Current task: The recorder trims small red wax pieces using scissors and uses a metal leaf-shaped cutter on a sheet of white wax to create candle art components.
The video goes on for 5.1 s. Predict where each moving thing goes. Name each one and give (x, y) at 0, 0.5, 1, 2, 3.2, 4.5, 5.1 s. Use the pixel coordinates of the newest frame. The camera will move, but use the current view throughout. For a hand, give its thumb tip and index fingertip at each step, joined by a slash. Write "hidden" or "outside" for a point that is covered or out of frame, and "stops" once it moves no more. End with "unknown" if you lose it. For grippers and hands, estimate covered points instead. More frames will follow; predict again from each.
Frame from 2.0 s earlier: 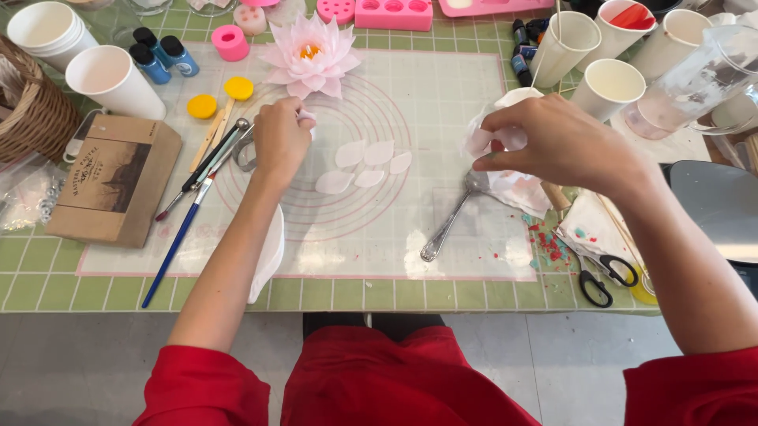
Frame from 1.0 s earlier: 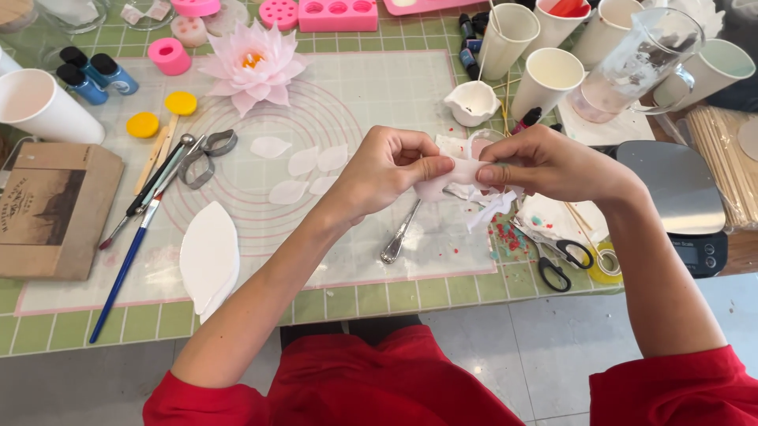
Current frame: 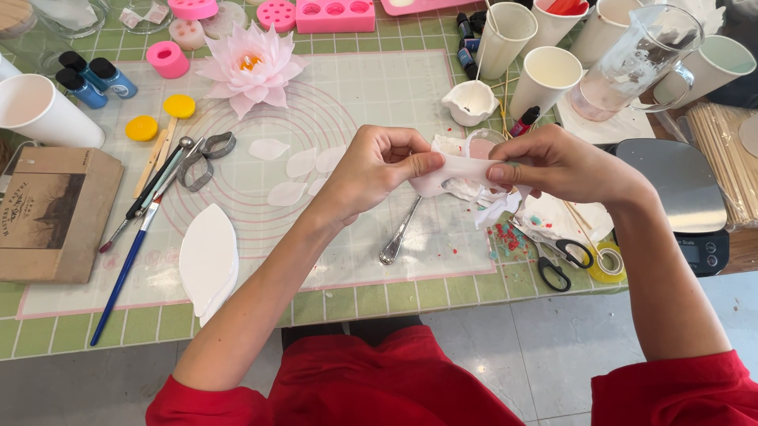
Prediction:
thin pale pink wax sheet scrap: (464, 176) (467, 175) (489, 169) (520, 107) (499, 131) (485, 155) (480, 154)
left hand: (441, 161)/(440, 168) (424, 154)/(425, 158) (497, 189)/(499, 170) (521, 99)/(508, 99) (503, 129)/(496, 110) (430, 111)/(432, 107) (169, 219)/(174, 212)
right hand: (494, 176)/(490, 189) (507, 171)/(500, 181) (480, 146)/(486, 153) (539, 104)/(533, 87) (530, 127)/(515, 117) (496, 152)/(499, 142) (368, 250)/(360, 237)

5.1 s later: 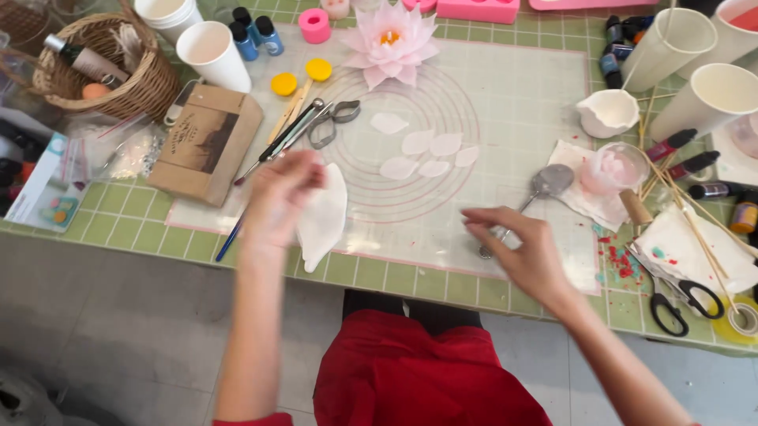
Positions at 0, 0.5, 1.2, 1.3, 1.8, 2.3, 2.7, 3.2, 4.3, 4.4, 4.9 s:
white leaf-shaped veiner mold half: (322, 215) (322, 215) (327, 198) (329, 195) (332, 207) (269, 206) (306, 220) (303, 220) (314, 222) (315, 226) (371, 219)
white leaf-shaped veiner mold half: (336, 222) (336, 222) (336, 222) (336, 222) (336, 222) (336, 222) (336, 222) (336, 222) (336, 222) (336, 222) (407, 225)
metal spoon: (525, 207) (525, 207) (525, 207) (525, 207) (552, 208) (541, 208) stops
left hand: (304, 162)/(309, 156) (577, 224)/(599, 232) (347, 223)/(307, 176) (348, 220)/(310, 171) (332, 201)/(318, 163) (264, 200)/(237, 165) (304, 216)/(280, 177) (300, 213)/(283, 182) (313, 214)/(304, 184) (315, 216)/(308, 185) (369, 211)/(354, 179)
right hand: (474, 232)/(469, 218) (629, 241)/(631, 222) (665, 237)/(680, 237) (693, 235)/(688, 225) (513, 231)/(525, 230) (417, 246)/(411, 216) (353, 273)/(352, 226) (422, 269)/(417, 243) (459, 269)/(454, 264) (538, 250)/(527, 234) (481, 284)/(472, 257)

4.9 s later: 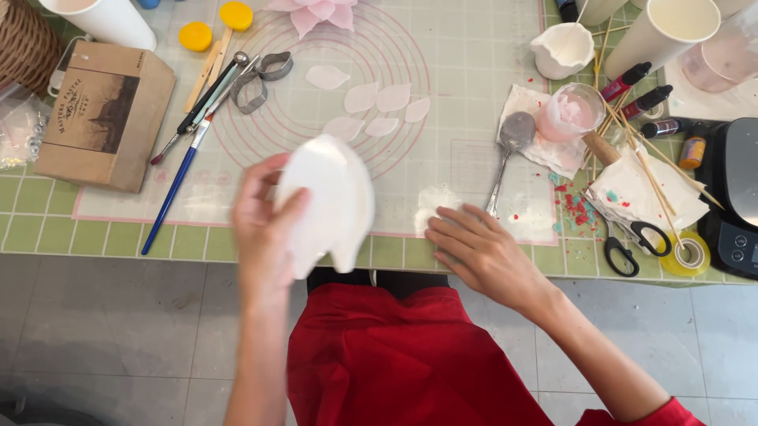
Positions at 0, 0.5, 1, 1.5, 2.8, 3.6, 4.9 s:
white leaf-shaped veiner mold half: (313, 204) (408, 210) (246, 163) (271, 205) stops
white leaf-shaped veiner mold half: (354, 207) (429, 216) (401, 205) stops
small pale pink wax petal: (327, 77) (327, 77) (327, 77) (327, 77) (328, 82) (349, 96) (406, 230)
left hand: (309, 195)/(287, 159) (406, 204)/(390, 170) (256, 184)/(218, 140) (268, 153)/(260, 137) (316, 73)/(316, 50) (334, 93)/(330, 59) (399, 238)/(392, 218)
right hand: (441, 258)/(429, 232) (455, 250)/(457, 240) (475, 229)/(472, 218) (426, 276)/(442, 253) (411, 267)/(426, 249) (439, 213)/(438, 194) (409, 217)/(404, 203)

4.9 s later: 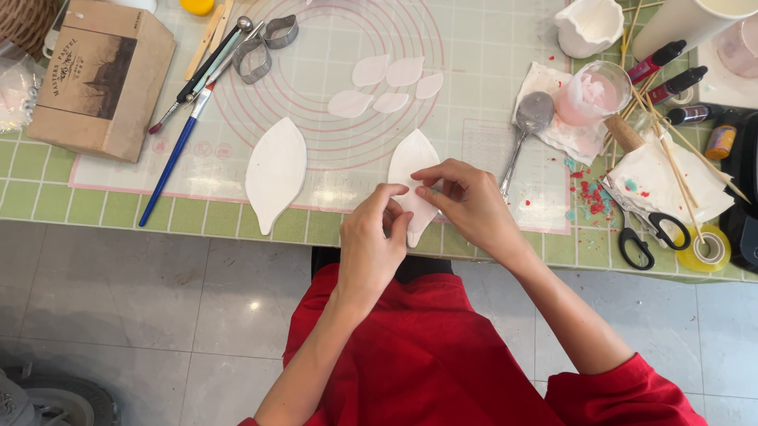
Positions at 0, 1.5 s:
left hand: (409, 214)/(403, 193) (411, 227)/(406, 208)
right hand: (420, 193)/(416, 178) (441, 228)/(431, 218)

